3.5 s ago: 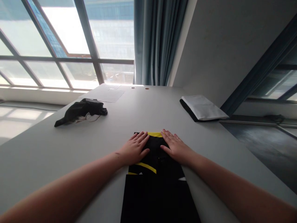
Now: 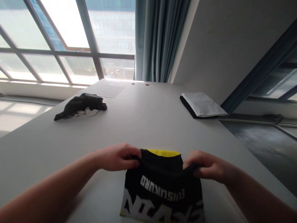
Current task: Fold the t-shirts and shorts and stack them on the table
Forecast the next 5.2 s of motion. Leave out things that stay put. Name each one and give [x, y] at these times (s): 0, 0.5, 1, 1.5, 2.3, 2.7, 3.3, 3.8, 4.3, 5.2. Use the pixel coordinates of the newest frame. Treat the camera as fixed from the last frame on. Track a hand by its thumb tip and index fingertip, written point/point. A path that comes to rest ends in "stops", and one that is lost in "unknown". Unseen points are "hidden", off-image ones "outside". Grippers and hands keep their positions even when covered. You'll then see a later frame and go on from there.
black t-shirt with yellow and white graphic: [162, 189] [159, 173] [162, 169] [158, 170] [157, 170] [159, 173] [148, 168] [145, 175] [159, 164] [188, 90]
left hand: [137, 166]/[135, 168] [135, 147]/[135, 147] [157, 183]/[160, 162] [150, 162]/[151, 144] [131, 137]/[136, 139] [145, 152]/[146, 147] [144, 146]/[144, 142] [144, 145]/[143, 148] [141, 141]/[140, 145] [135, 147]/[135, 148]
right hand: [189, 175]/[190, 180] [179, 153]/[183, 157] [178, 152]/[172, 148] [166, 152]/[164, 141] [169, 155]/[165, 147] [170, 150]/[169, 145] [166, 164]/[160, 156] [161, 174]/[150, 157] [169, 155]/[161, 146] [194, 87]/[196, 78]

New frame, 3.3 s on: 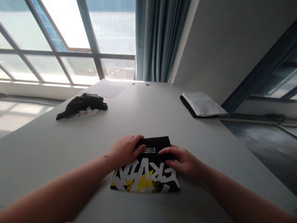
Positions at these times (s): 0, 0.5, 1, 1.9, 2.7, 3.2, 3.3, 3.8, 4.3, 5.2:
black t-shirt with yellow and white graphic: [148, 166] [144, 173] [158, 162] [187, 90] [201, 102] [205, 103] stops
black Nike t-shirt: [83, 104] [83, 104] [83, 104] [83, 104] [83, 104] [83, 104] [83, 103] [87, 104] [157, 130] [158, 148]
left hand: [143, 145]/[143, 141] [143, 143]/[143, 146] [140, 140]/[140, 143] [135, 146]/[135, 146] [135, 141]/[136, 143] [90, 108]/[87, 105] [89, 108]/[86, 107] [100, 102]/[100, 98] [160, 155]/[170, 152] [143, 125]/[145, 123]
right hand: [165, 162]/[159, 154] [160, 171]/[150, 156] [168, 153]/[161, 144] [193, 86]/[196, 77] [209, 107]/[213, 106] unknown

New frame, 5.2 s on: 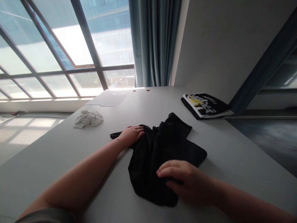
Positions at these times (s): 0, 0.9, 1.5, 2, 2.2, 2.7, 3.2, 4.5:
black Nike t-shirt: [160, 155] [160, 143] [164, 134] [161, 134] [164, 135] [160, 132] [163, 145] [143, 142]
left hand: [143, 132]/[145, 130] [138, 161]/[143, 158] [123, 140]/[124, 135] [107, 129]/[109, 128] [124, 143]/[126, 138] [114, 135]/[117, 134] [106, 129]/[108, 128] [134, 146]/[137, 145]
right hand: [170, 183]/[157, 177] [184, 139]/[181, 132] [200, 127]/[199, 124] [199, 132]/[197, 127] [182, 150]/[177, 145] [188, 143]/[184, 142] [184, 148]/[181, 143] [175, 149]/[172, 143]

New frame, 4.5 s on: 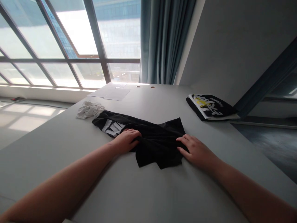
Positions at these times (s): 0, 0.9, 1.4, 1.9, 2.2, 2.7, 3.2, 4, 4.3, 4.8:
black Nike t-shirt: [148, 138] [146, 143] [149, 163] [156, 140] [152, 140] [152, 138] [160, 133] [165, 168] [167, 175] [163, 169]
left hand: [137, 141]/[140, 140] [131, 149]/[138, 147] [132, 164]/[134, 163] [123, 119]/[124, 117] [127, 129]/[126, 119] [124, 128]/[123, 126] [127, 140]/[128, 138] [135, 141]/[137, 138] [129, 133]/[130, 129] [106, 115]/[104, 111]
right hand: [179, 147]/[176, 142] [178, 150]/[171, 150] [188, 160]/[190, 166] unknown

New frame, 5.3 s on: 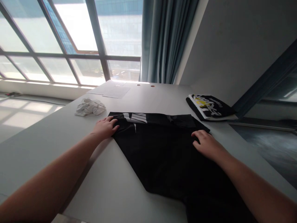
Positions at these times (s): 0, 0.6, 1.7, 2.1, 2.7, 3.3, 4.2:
black Nike t-shirt: [169, 160] [171, 160] [173, 157] [173, 157] [171, 156] [164, 154] [156, 154]
left hand: [118, 126]/[117, 121] [122, 128]/[124, 116] [119, 124]/[121, 122] [126, 132]/[128, 113] [121, 126]/[126, 117] [102, 129]/[98, 123] [127, 130]/[131, 121]
right hand: [195, 140]/[191, 137] [193, 141]/[188, 136] [194, 138]/[192, 134] [193, 138]/[191, 134] [191, 138]/[189, 134] [190, 138]/[188, 133] [172, 168]/[162, 152]

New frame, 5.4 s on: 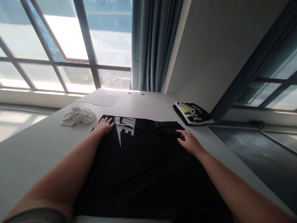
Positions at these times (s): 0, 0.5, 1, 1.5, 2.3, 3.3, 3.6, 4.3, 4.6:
left hand: [114, 122]/[112, 118] [114, 121]/[111, 117] [112, 121]/[109, 117] [119, 124]/[118, 119] [116, 122]/[113, 117] [117, 122]/[117, 118] [114, 122]/[114, 117] [114, 128]/[115, 122] [110, 182]/[121, 167]
right hand: [178, 137]/[176, 130] [178, 129]/[176, 128] [169, 136]/[167, 129] [170, 135]/[168, 128] [170, 135]/[168, 128] [179, 131]/[175, 126] [183, 132]/[182, 131] [182, 137]/[183, 139] [180, 146]/[181, 149]

